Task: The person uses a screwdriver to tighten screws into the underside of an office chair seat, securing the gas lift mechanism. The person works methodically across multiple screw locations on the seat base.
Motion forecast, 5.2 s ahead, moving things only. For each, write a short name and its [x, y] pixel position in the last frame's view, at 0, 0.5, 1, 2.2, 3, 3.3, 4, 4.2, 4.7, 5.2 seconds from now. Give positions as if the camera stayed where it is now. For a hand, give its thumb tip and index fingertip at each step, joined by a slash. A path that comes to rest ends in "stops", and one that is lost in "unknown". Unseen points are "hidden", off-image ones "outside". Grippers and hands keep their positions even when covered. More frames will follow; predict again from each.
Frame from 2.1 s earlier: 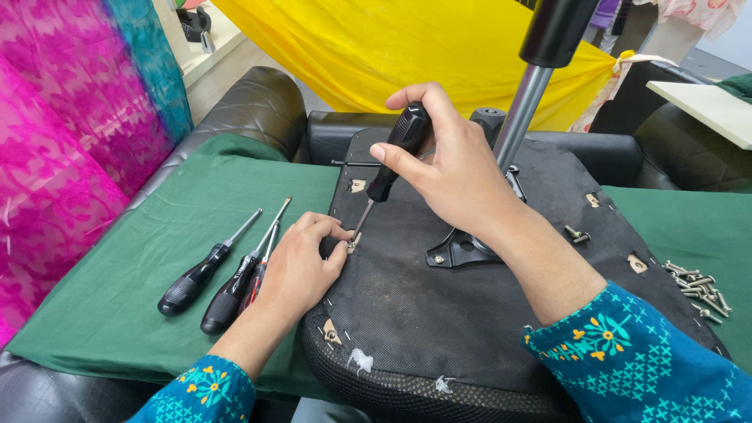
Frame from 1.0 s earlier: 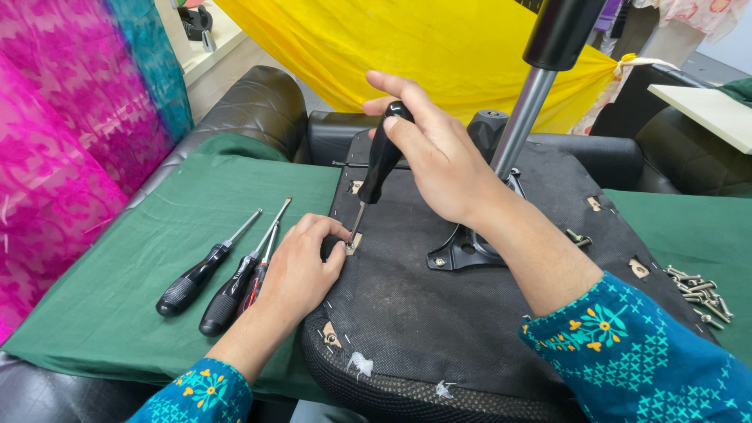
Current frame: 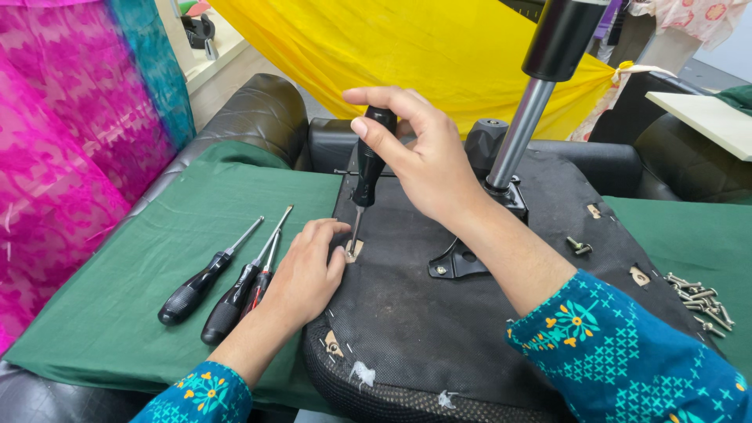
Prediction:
left hand: [341, 248]/[344, 227] [364, 247]/[347, 248] [360, 244]/[350, 237] [374, 260]/[343, 231] [369, 259]/[344, 232] [369, 258]/[343, 231] [369, 258]/[343, 231] [369, 258]/[343, 231] [369, 258]/[343, 231] [379, 264]/[341, 230]
right hand: [363, 129]/[355, 102] [358, 130]/[349, 106] [373, 120]/[350, 91] [364, 120]/[351, 96] [363, 129]/[354, 112] [369, 124]/[354, 96] [373, 118]/[349, 88] [367, 132]/[355, 103] stops

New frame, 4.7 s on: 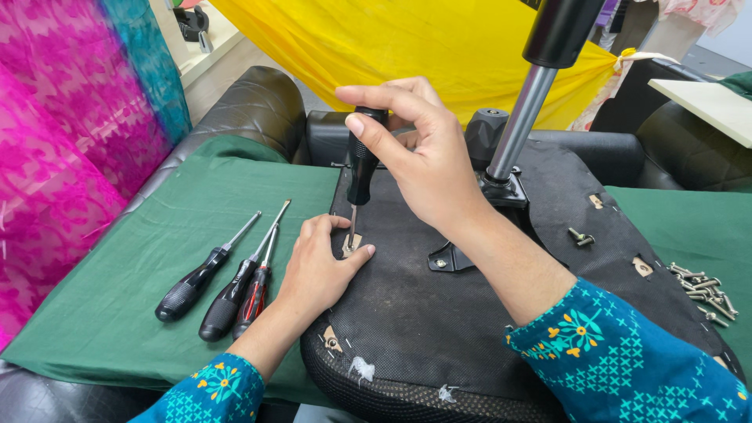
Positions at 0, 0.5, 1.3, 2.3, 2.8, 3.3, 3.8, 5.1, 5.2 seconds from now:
left hand: [368, 252]/[342, 225] [379, 258]/[340, 224] [376, 258]/[341, 225] [374, 254]/[342, 225] [374, 255]/[343, 226] [373, 255]/[342, 225] [373, 256]/[342, 226] [345, 244]/[343, 239] [342, 243]/[342, 240]
right hand: [358, 129]/[351, 100] [357, 129]/[350, 98] [357, 121]/[342, 85] [357, 130]/[347, 94] [360, 125]/[347, 97] [349, 131]/[344, 96] [354, 128]/[336, 96] [358, 122]/[358, 114] [372, 119]/[353, 96]

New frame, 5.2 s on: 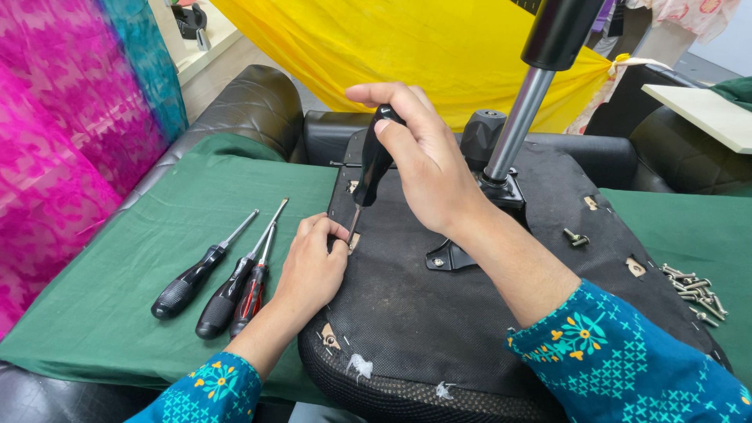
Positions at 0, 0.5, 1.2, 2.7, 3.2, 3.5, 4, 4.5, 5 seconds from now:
black-handled screwdriver: [374, 168] [376, 169] [380, 168] [624, 236] [607, 236] [607, 236] [610, 229] [531, 219] [442, 238]
silver screw: [579, 242] [579, 242] [579, 242] hidden [606, 248] [604, 248] [499, 255] [368, 265] [348, 337]
left hand: [340, 242]/[341, 239] [340, 241]/[341, 237] [345, 246]/[342, 239] [575, 260]/[592, 227] [571, 261]/[572, 248] [574, 266]/[568, 256] [569, 269]/[574, 261] [352, 251]/[358, 248] [334, 316]/[341, 305]
right hand: [374, 118]/[356, 95] [362, 124]/[369, 118] [392, 132]/[372, 85] [639, 237]/[622, 226] [620, 236]/[604, 227] [616, 235]/[600, 226] [623, 225]/[604, 232] [523, 232]/[515, 206] [443, 259]/[431, 241]

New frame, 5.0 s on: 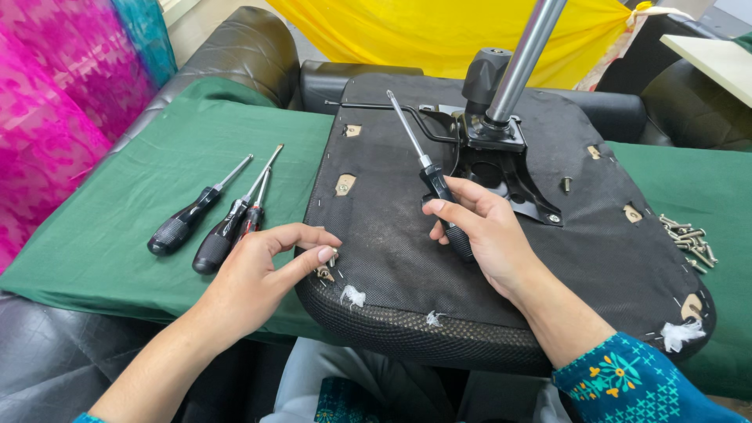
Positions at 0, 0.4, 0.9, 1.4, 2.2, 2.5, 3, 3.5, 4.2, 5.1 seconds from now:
black-handled screwdriver: [436, 183] [435, 189] [454, 184] [427, 200] [406, 166] [418, 142] [393, 147] [354, 155] [336, 161] [340, 158]
silver screw: [334, 257] [327, 275] [326, 278] [322, 279] [324, 268] [325, 267] [327, 270] [323, 273] [326, 269] [326, 265]
left hand: [325, 254]/[333, 247] [319, 272]/[329, 254] [324, 277]/[331, 258] [331, 295]/[328, 270] [327, 276]/[324, 256] [331, 278]/[325, 259] [334, 279]/[330, 264] [330, 283]/[329, 267] [337, 279]/[333, 271] [339, 278]/[331, 260]
right hand: [436, 204]/[426, 188] [440, 208]/[428, 194] [457, 196]/[444, 191] [427, 230]/[429, 194] [405, 192]/[410, 112] [408, 167]/[444, 36] [375, 152]/[406, 49] [378, 98]/[355, 17] [317, 116]/[299, 46] [325, 90]/[302, 50]

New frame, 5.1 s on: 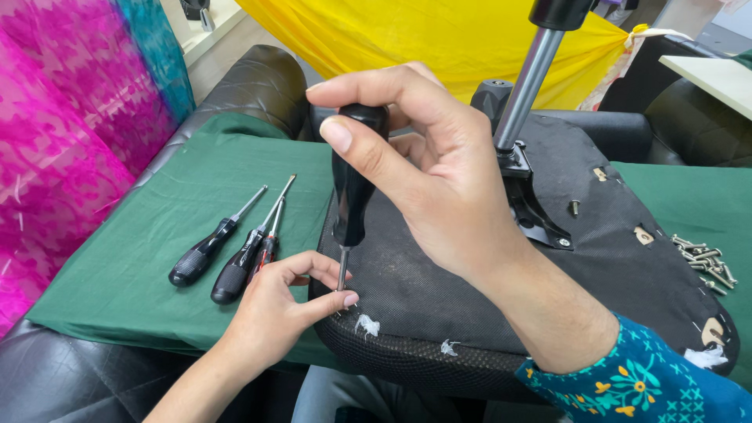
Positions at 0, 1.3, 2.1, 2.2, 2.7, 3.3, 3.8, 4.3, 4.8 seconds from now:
black-handled screwdriver: [353, 192] [358, 189] [351, 193] [346, 193] [356, 201] [337, 208] [345, 235] [349, 237] [350, 241]
right hand: [338, 131]/[316, 93] [355, 113]/[338, 77] [377, 114]/[342, 90] [363, 114]/[336, 77] [350, 127]/[349, 103] [346, 135]/[314, 87] [344, 171]/[310, 121] [355, 174]/[314, 121] [344, 174]/[310, 110]

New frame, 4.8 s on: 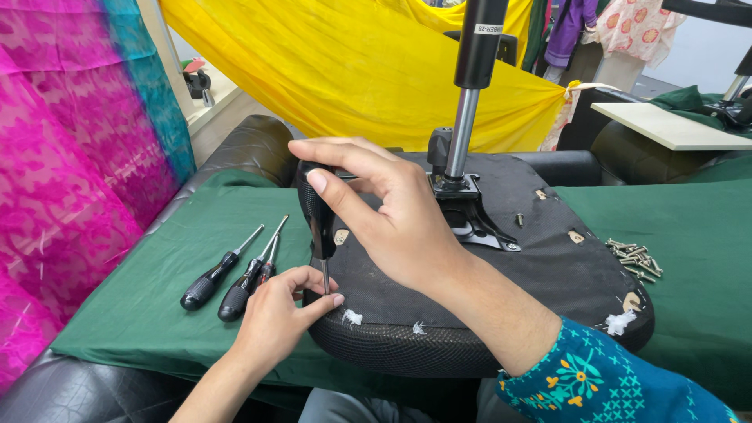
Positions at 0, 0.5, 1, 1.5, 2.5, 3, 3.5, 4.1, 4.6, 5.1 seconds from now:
right hand: [314, 179]/[293, 146] [324, 164]/[302, 135] [322, 172]/[304, 138] [318, 182]/[304, 152] [323, 182]/[308, 154] [332, 178]/[309, 143] [331, 183]/[303, 144] [336, 176]/[317, 143] [344, 175]/[325, 142] [337, 177]/[316, 143]

